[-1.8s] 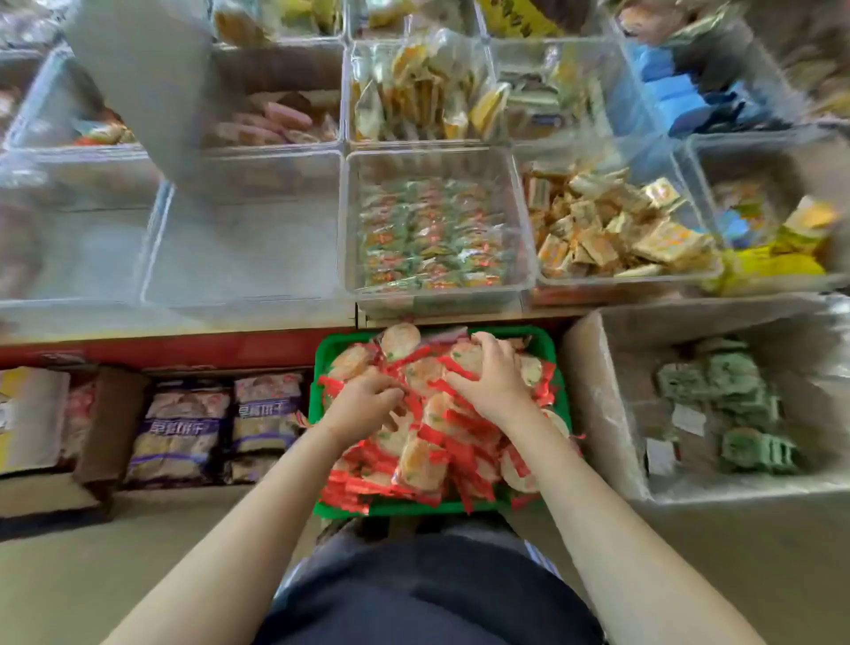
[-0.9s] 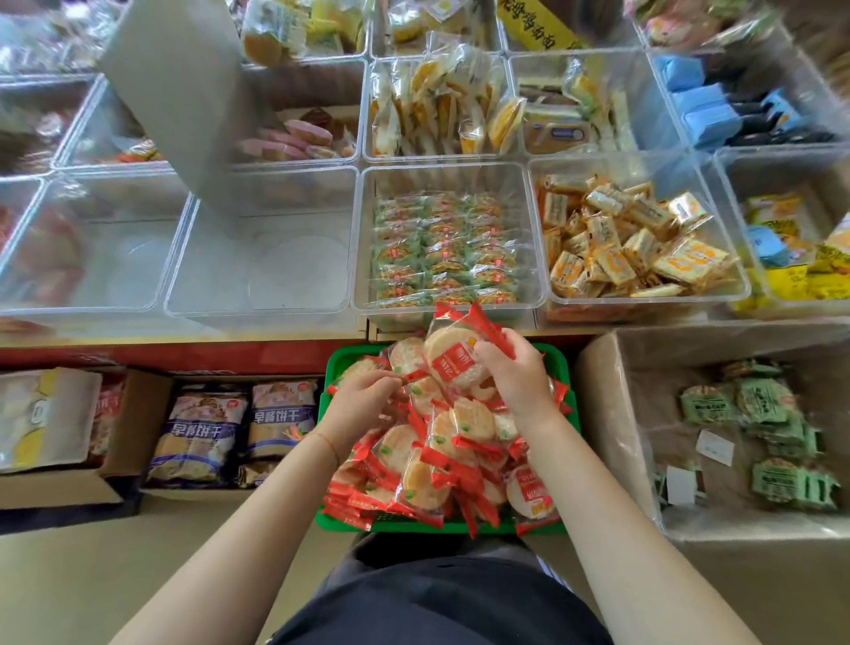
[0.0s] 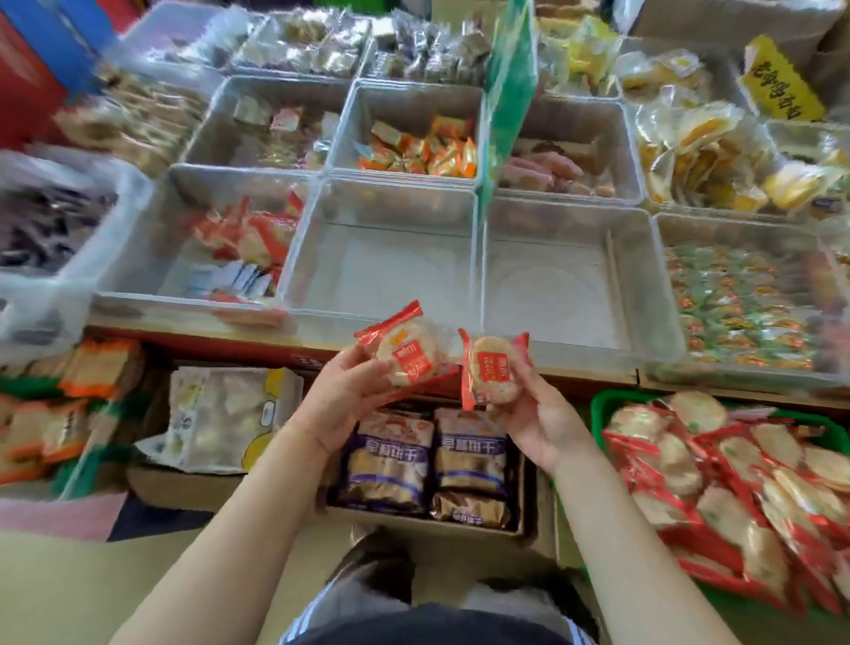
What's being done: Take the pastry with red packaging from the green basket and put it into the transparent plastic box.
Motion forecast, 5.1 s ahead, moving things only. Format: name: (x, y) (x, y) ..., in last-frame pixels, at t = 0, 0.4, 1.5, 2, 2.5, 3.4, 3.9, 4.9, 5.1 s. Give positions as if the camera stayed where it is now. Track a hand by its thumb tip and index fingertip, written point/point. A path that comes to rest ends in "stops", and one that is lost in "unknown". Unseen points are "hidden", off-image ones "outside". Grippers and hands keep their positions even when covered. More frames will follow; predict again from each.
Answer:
round pastry in red wrapper: (402, 348) (352, 329) (310, 250) (350, 316) (324, 319) hidden hidden hidden hidden
round pastry in red wrapper: (493, 370) (394, 354) (398, 279) (379, 285) (332, 310) (340, 314) stops
round pastry in red wrapper: hidden hidden hidden hidden hidden hidden hidden (725, 433) (737, 418)
left hand: (395, 366)/(397, 348) (364, 346)/(362, 322) (307, 254)/(304, 240) (342, 305)/(347, 310) (315, 307)/(308, 278) (332, 323)/(332, 302) (549, 409)/(544, 410) (643, 447)/(633, 427) (649, 450)/(628, 417)
right hand: (515, 358)/(494, 345) (410, 334)/(397, 340) (409, 275)/(406, 264) (391, 283)/(386, 270) (337, 309)/(339, 313) (375, 285)/(357, 286) (596, 405)/(579, 404) (718, 444)/(710, 428) (762, 395)/(733, 415)

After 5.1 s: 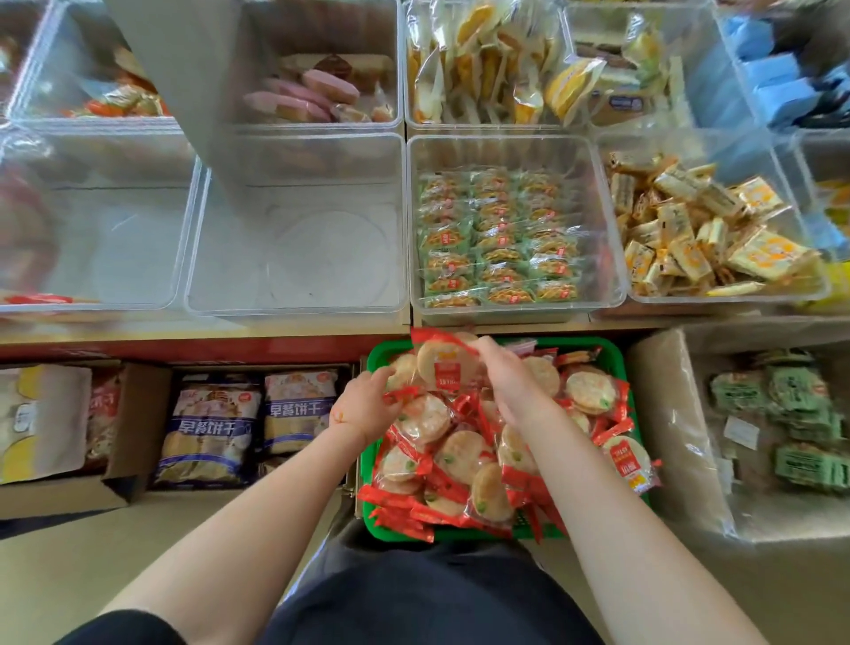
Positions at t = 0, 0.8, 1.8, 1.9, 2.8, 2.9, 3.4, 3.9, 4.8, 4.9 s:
round pastry in red wrapper: (402, 372) (394, 366) outside outside (38, 260) (41, 258) (79, 268) (100, 301) stops
round pastry in red wrapper: (446, 364) (456, 363) (29, 300) (22, 297) (85, 304) (84, 303) (94, 305) hidden hidden hidden
left hand: (400, 402)/(393, 368) (390, 386)/(371, 338) outside outside/(5, 313) (27, 267)/(38, 251) (28, 261)/(43, 249) (56, 275)/(77, 261) (45, 281)/(67, 296) (196, 359)/(205, 365) (262, 365)/(268, 372)
right hand: (467, 337)/(449, 360) (458, 346)/(448, 352) (10, 287)/(46, 283) (2, 282)/(41, 282) (89, 291)/(107, 304) (91, 287)/(101, 300) (100, 266)/(89, 261) (110, 283)/(133, 300) (236, 370)/(220, 377) (302, 376)/(293, 376)

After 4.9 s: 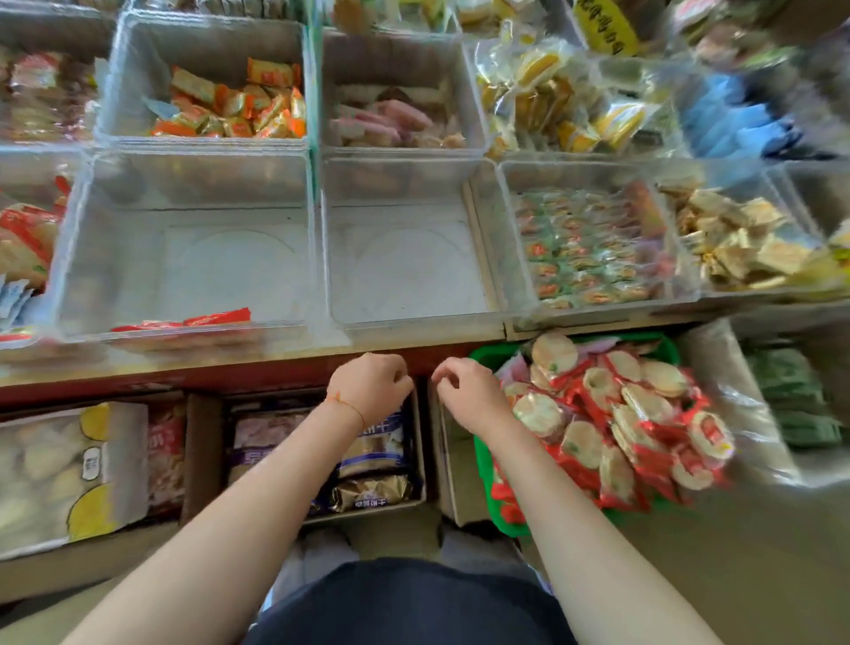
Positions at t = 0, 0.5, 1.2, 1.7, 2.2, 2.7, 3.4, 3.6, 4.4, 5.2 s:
round pastry in red wrapper: hidden (604, 388) (659, 374) (558, 366) (520, 368) (219, 359) (120, 262) (168, 272) (195, 292) (239, 272)
round pastry in red wrapper: hidden hidden (688, 332) (664, 349) (572, 379) (294, 360) (215, 245) (217, 289) (244, 311) (260, 318)
left hand: (406, 373)/(404, 381) (571, 395)/(566, 397) (624, 378)/(612, 379) (579, 384)/(562, 373) (525, 364)/(531, 374) (203, 384)/(199, 357) (126, 288)/(108, 284) (154, 285)/(148, 276) (177, 288)/(174, 284) (230, 307)/(233, 315)
right hand: (445, 381)/(432, 382) (606, 422)/(615, 368) (666, 350)/(663, 324) (656, 348)/(633, 345) (573, 379)/(548, 370) (316, 347)/(316, 337) (235, 241)/(244, 221) (238, 285)/(228, 280) (269, 307)/(257, 314) (258, 257)/(252, 259)

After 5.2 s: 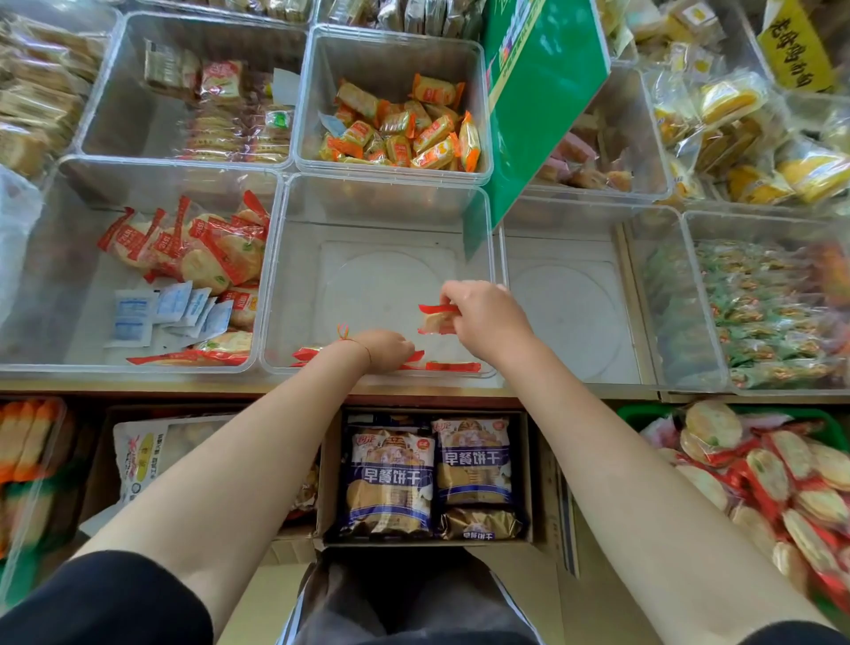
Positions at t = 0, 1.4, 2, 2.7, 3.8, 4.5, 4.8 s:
round pastry in red wrapper: (440, 319) (410, 353) stops
round pastry in red wrapper: hidden hidden (749, 503) (715, 454) (655, 471) (270, 339) (302, 267)
round pastry in red wrapper: hidden hidden (755, 460) (722, 435) (695, 475) (406, 367) (391, 311)
left hand: (406, 343)/(400, 347) (626, 464)/(626, 471) (734, 495)/(731, 499) (714, 458)/(700, 453) (643, 462)/(630, 455) (288, 358)/(277, 342) (295, 284)/(294, 271)
right hand: (459, 305)/(449, 305) (671, 473)/(652, 466) (781, 478)/(779, 448) (753, 446)/(742, 422) (721, 462)/(701, 456) (399, 351)/(414, 347) (401, 314)/(399, 300)

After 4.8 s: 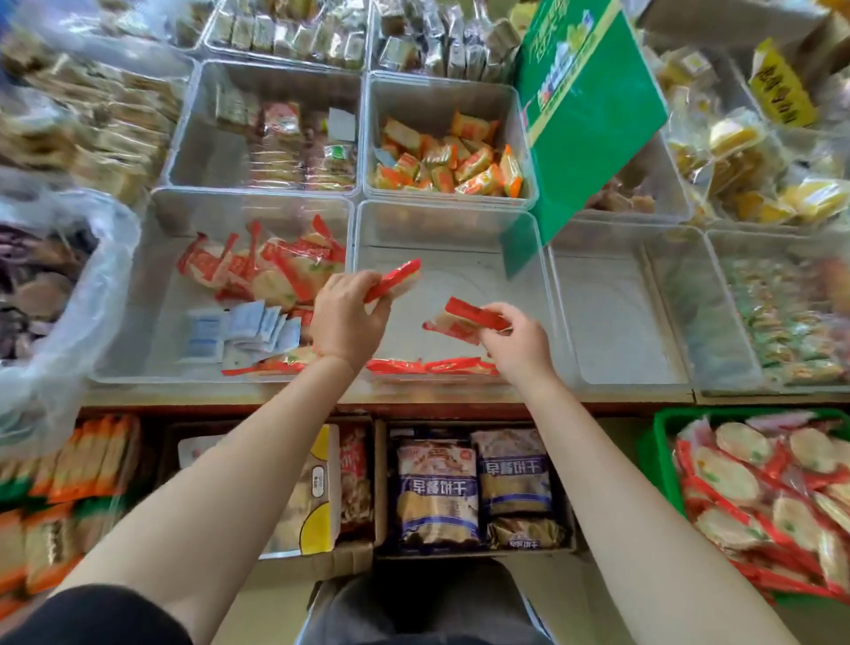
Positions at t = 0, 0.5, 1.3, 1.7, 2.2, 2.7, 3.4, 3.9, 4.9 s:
round pastry in red wrapper: (392, 282) (397, 293) (395, 337) (406, 345) stops
round pastry in red wrapper: (465, 322) (393, 354) (397, 355) (397, 355) (397, 355) hidden hidden hidden hidden
round pastry in red wrapper: hidden hidden hidden hidden hidden hidden (728, 474) (751, 454) (791, 485)
left hand: (382, 298)/(380, 286) (377, 306)/(380, 295) (389, 298)/(382, 279) (388, 297)/(383, 282) (526, 406)/(515, 415) (742, 501)/(736, 499) (744, 497)/(728, 471) (759, 455)/(751, 455) (819, 502)/(800, 479)
right hand: (478, 324)/(475, 311) (409, 342)/(400, 343) (400, 332)/(388, 336) (423, 318)/(411, 306) (554, 401)/(535, 404) (759, 489)/(740, 479) (775, 549)/(769, 476) outside/(827, 441) (845, 449)/(795, 438)

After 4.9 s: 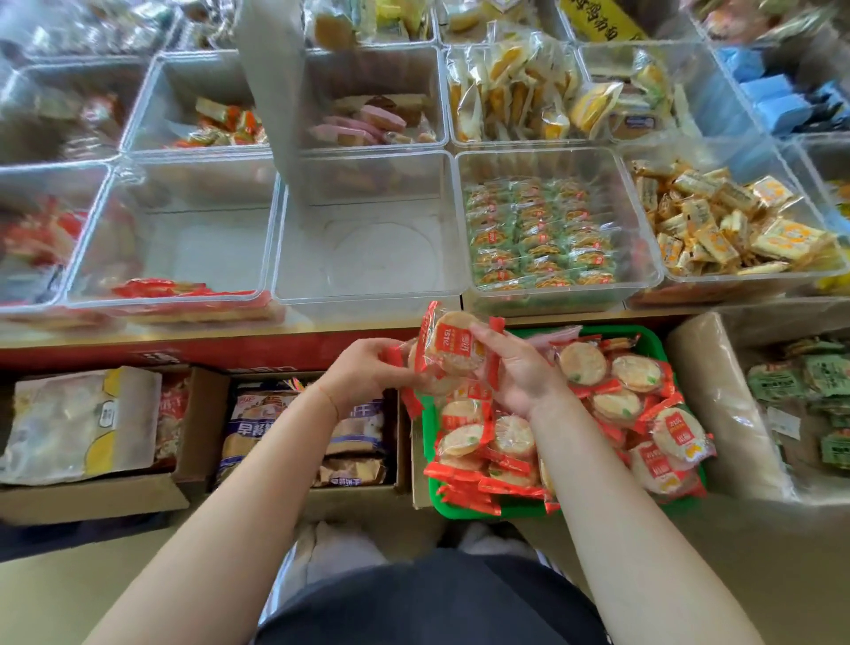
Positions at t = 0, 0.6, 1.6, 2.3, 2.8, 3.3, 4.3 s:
round pastry in red wrapper: (414, 366) (97, 253) (171, 257) (218, 284) (194, 280) stops
round pastry in red wrapper: (456, 344) (172, 276) (196, 293) stops
round pastry in red wrapper: hidden hidden hidden hidden hidden (397, 430) (477, 404)
left hand: (429, 376)/(427, 360) (71, 266)/(70, 264) (121, 256)/(129, 253) (117, 262)/(131, 240) (116, 263)/(134, 252) (252, 344)/(261, 350) (466, 410)/(457, 405)
right hand: (469, 327)/(453, 327) (165, 269)/(182, 260) (142, 250)/(145, 222) (213, 269)/(203, 267) (186, 261)/(185, 261) (299, 354)/(290, 360) (494, 377)/(481, 372)

